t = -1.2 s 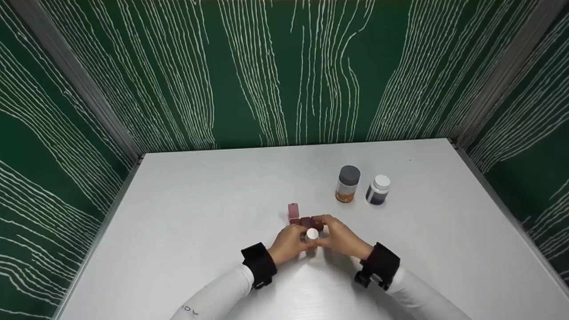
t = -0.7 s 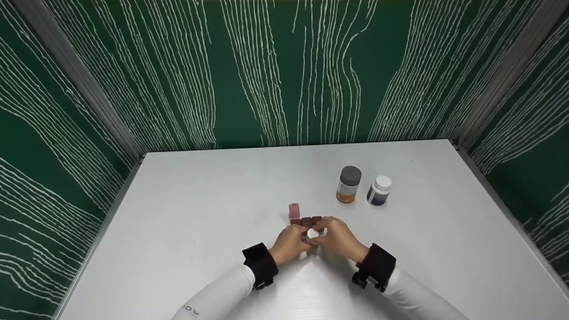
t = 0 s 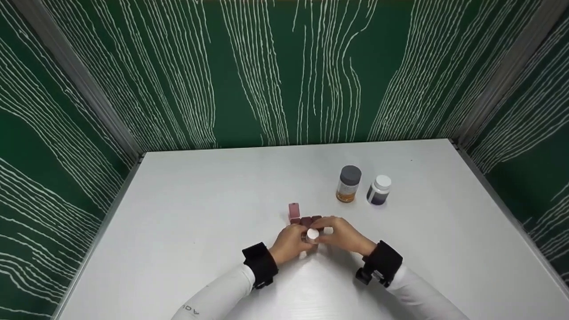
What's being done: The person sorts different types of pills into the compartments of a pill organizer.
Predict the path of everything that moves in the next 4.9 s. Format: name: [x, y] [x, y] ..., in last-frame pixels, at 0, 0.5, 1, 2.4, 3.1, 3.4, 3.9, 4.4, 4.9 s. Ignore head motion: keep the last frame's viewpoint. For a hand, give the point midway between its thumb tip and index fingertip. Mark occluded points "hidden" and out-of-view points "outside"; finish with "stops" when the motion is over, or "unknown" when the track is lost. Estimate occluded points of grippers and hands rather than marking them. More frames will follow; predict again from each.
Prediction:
small pill bottle with white cap: [312, 238] [313, 238] [313, 239] [317, 225] [319, 192] stops
left hand: [325, 238] [324, 240] [325, 239] [322, 236] [298, 232] [298, 232] [297, 220] [299, 203] [303, 216]
right hand: [323, 233] [325, 237] [323, 235] [327, 221] [331, 185] [332, 187] [323, 190] [321, 228] [321, 229]

